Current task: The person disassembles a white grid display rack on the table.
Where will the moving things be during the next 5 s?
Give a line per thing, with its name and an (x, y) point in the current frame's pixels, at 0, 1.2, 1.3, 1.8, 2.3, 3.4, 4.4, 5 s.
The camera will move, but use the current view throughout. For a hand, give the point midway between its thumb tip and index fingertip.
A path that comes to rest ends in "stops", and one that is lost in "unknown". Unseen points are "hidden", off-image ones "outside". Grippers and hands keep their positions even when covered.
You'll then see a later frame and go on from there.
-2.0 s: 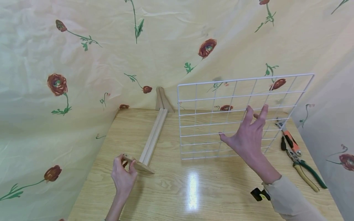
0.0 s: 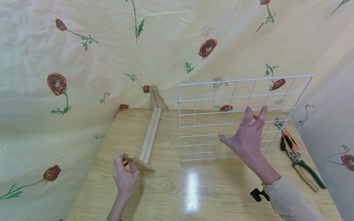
white wire grid panel: (228, 123) (228, 124) (228, 124) (228, 124) (228, 123) (218, 126) (209, 131) (205, 133)
right hand: (240, 122) (238, 124) (238, 124) (238, 123) (236, 122) (224, 120) (215, 123) (211, 125)

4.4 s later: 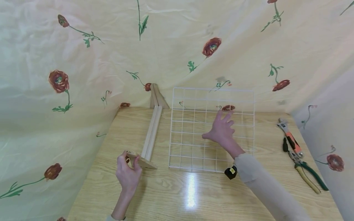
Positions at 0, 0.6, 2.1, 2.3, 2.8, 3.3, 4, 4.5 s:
white wire grid panel: (211, 131) (207, 132) (203, 137) (203, 137) (202, 139) stops
right hand: (217, 123) (214, 124) (208, 130) (208, 130) stops

